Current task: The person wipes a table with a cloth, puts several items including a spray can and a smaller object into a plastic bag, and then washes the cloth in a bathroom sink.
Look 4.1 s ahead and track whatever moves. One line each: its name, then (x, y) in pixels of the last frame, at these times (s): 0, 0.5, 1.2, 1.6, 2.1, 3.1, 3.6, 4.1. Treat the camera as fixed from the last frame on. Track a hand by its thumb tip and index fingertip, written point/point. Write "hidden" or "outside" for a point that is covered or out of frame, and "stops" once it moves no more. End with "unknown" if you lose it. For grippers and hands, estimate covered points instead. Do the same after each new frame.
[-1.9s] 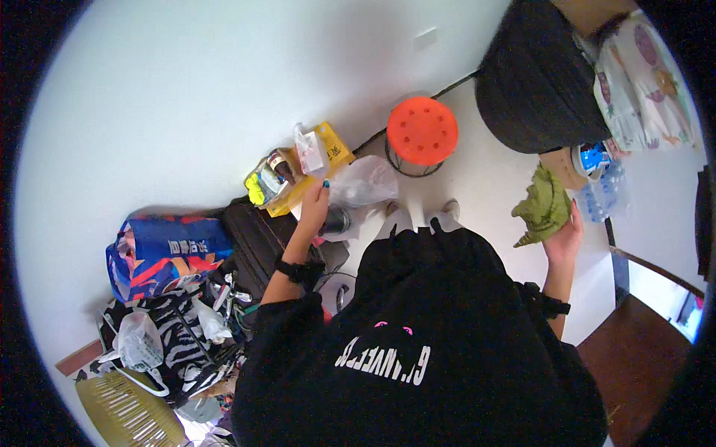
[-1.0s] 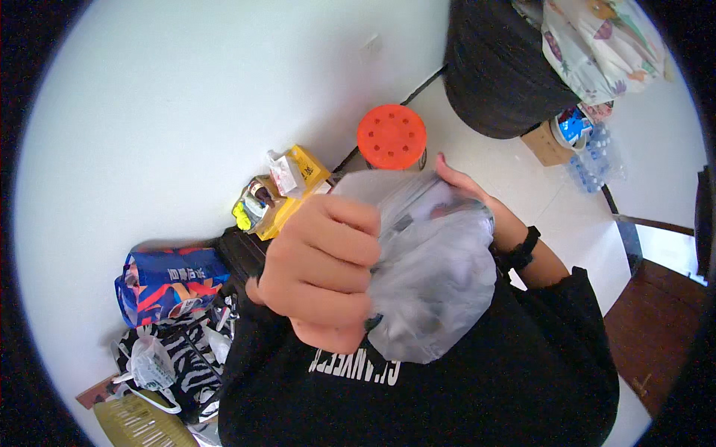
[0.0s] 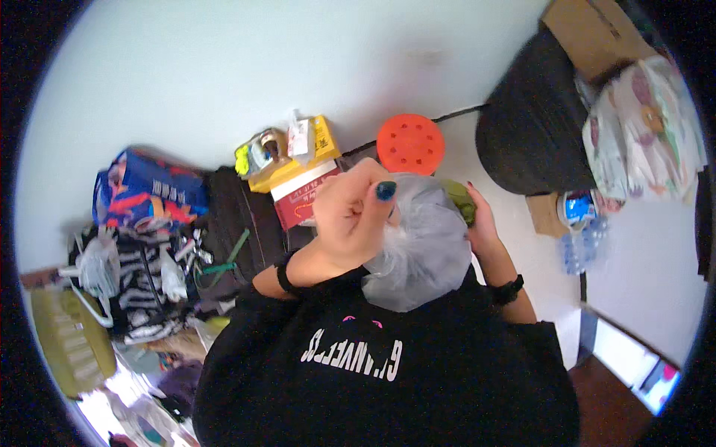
translucent plastic bag: (416, 240) (344, 223) (298, 195) (304, 179) (292, 185) (293, 182) (281, 183) (287, 177)
green cloth: (459, 201) (473, 227) (401, 140) stops
left hand: (382, 179)/(388, 196) (313, 195)/(308, 201) (291, 183)/(278, 185) (302, 191)/(290, 183) (298, 192)/(284, 182) (299, 195)/(298, 190) (295, 201)/(293, 196) (288, 180)/(287, 174)
right hand: (472, 180)/(449, 180) (467, 217)/(465, 212) (303, 206)/(301, 176) (320, 193)/(314, 187) (304, 185)/(305, 181) (307, 183)/(308, 178) (286, 156)/(285, 154) (304, 179)/(301, 168)

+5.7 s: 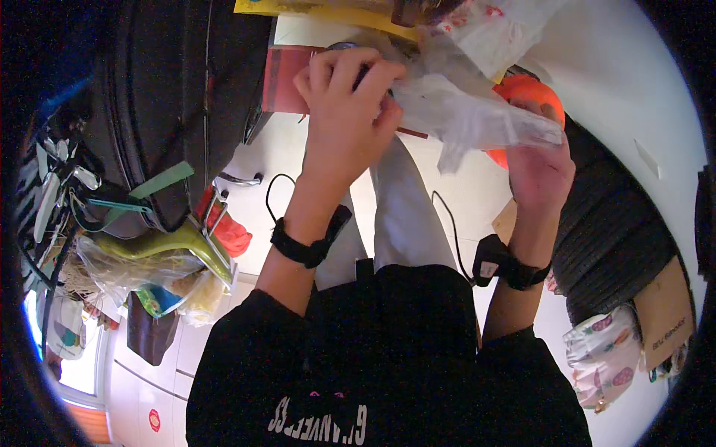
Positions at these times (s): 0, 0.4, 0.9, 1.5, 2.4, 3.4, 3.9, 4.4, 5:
translucent plastic bag: (436, 98) (418, 99) (404, 100) (419, 110) (350, 117) (417, 82) (420, 90) (415, 85) (402, 85)
left hand: (389, 97)/(400, 74) (340, 109)/(346, 89) (185, 165)/(192, 91) (352, 161)/(399, 101) (196, 147)/(192, 64) (353, 70)/(344, 54) (356, 53)/(347, 40) (363, 89)/(342, 50) (342, 84)/(342, 55)
right hand: (528, 137)/(538, 116) (550, 149)/(554, 149) (546, 164)/(551, 144) (448, 141)/(437, 113) (357, 89)/(381, 83) (371, 75)/(394, 64) (398, 113)/(409, 58) (368, 85)/(372, 56) (342, 68)/(349, 46)

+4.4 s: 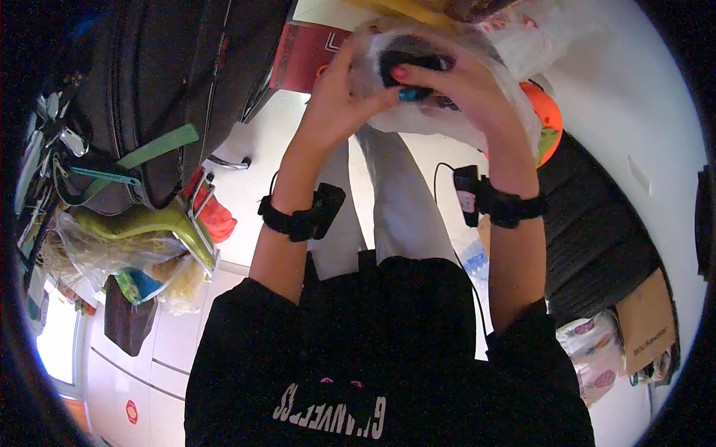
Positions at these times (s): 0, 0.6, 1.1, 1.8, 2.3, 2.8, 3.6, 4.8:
translucent plastic bag: (442, 78) (430, 77) (438, 76) (451, 92) (448, 99) (443, 109) (441, 96) (389, 101)
spray can with silver top: hidden hidden hidden hidden hidden (454, 108) (420, 89) (427, 91)
left hand: (389, 75)/(372, 34) (372, 67)/(371, 39) (372, 61)/(371, 37) (411, 71)/(382, 3) (403, 80)/(409, 37) (369, 90)/(383, 44) (387, 75)/(390, 9) (344, 103)/(328, 8)
right hand: (399, 71)/(401, 45) (377, 49)/(380, 31) (381, 42)/(381, 29) (428, 96)/(424, 83) (446, 98)/(464, 83) (432, 117)/(468, 90) (409, 110)/(439, 71) (485, 169)/(523, 125)

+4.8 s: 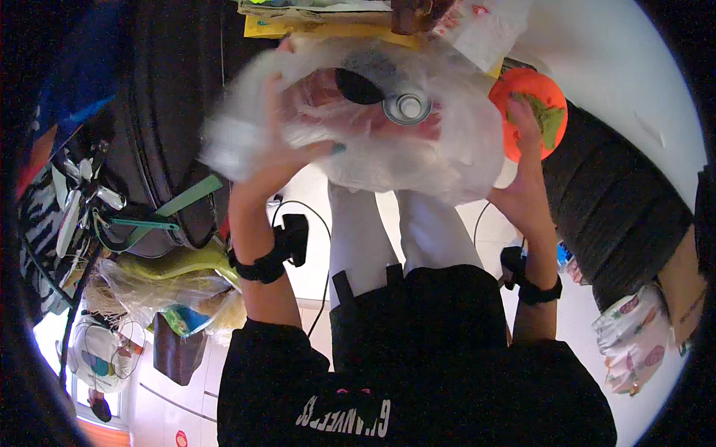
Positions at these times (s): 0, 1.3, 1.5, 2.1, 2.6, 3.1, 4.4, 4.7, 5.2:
translucent plastic bag: (375, 123) (401, 113) (432, 106) (413, 96) (401, 111) (456, 136) outside outside outside
spray can with silver top: (408, 107) (408, 107) (408, 107) hidden hidden hidden (551, 433) outside outside
left hand: (336, 134)/(300, 56) (366, 121)/(332, 55) (340, 93)/(330, 56) (376, 109)/(379, 75) (423, 176)/(423, 165) (473, 306)/(468, 311) outside/(541, 402) outside/(542, 413) outside/(548, 430)
right hand: (484, 165)/(508, 113) (491, 159)/(532, 123) (490, 157)/(503, 112) (437, 186)/(454, 114) (338, 138)/(419, 74) (406, 132)/(425, 103) outside/(613, 439) unknown

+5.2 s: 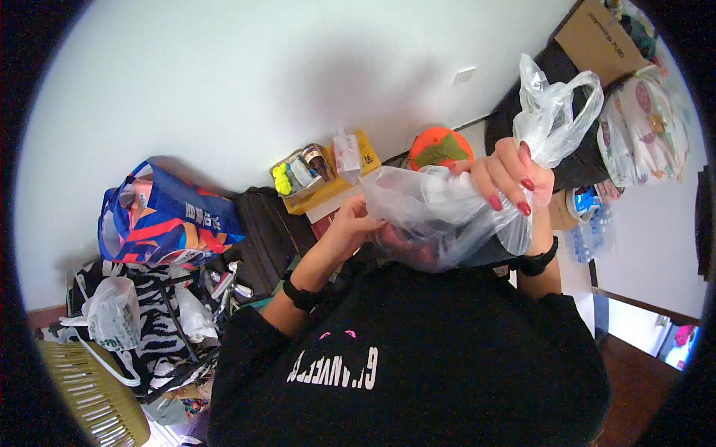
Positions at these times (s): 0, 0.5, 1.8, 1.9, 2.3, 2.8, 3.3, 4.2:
translucent plastic bag: (453, 212) (464, 203) (485, 223) (485, 223) (484, 175) (474, 191) (443, 217) (433, 142)
spray can with silver top: (434, 201) (447, 193) (432, 214) (433, 215) (451, 194) (506, 221) (497, 228) hidden
left hand: (381, 215)/(393, 197) (394, 210)/(407, 190) (414, 262)/(445, 208) (420, 261)/(447, 201) (458, 221)/(441, 160) (375, 99)/(388, 108) (438, 167)/(453, 181) (404, 183)/(408, 179)
right hand: (522, 138)/(530, 183) (509, 116)/(517, 133) (494, 126)/(484, 174) (491, 126)/(484, 172) (456, 126)/(455, 135) (518, 152)/(505, 176) (493, 107)/(491, 162) (417, 94)/(416, 111)

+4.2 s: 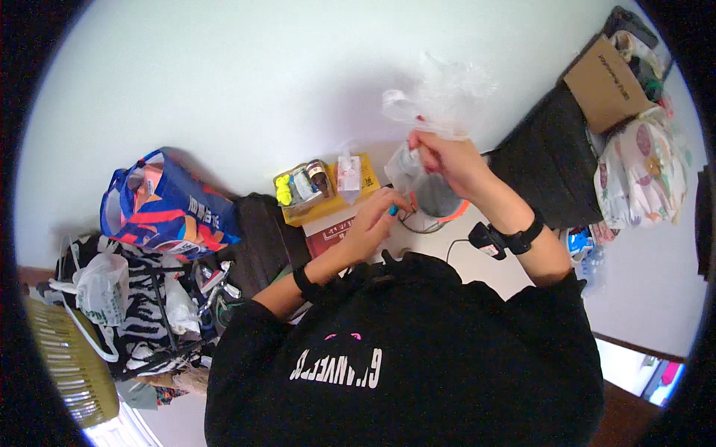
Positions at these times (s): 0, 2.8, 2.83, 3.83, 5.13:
translucent plastic bag: (427, 173) (419, 193) (421, 194) (411, 209) (399, 227)
left hand: (396, 209)/(402, 206) (358, 209)/(375, 203) (346, 192)/(364, 185) (405, 164)/(403, 161) (381, 190)/(393, 190)
right hand: (419, 127)/(416, 143) (413, 172)/(415, 189) (412, 176)/(416, 193) (451, 144)/(455, 167) (399, 193)/(420, 208)

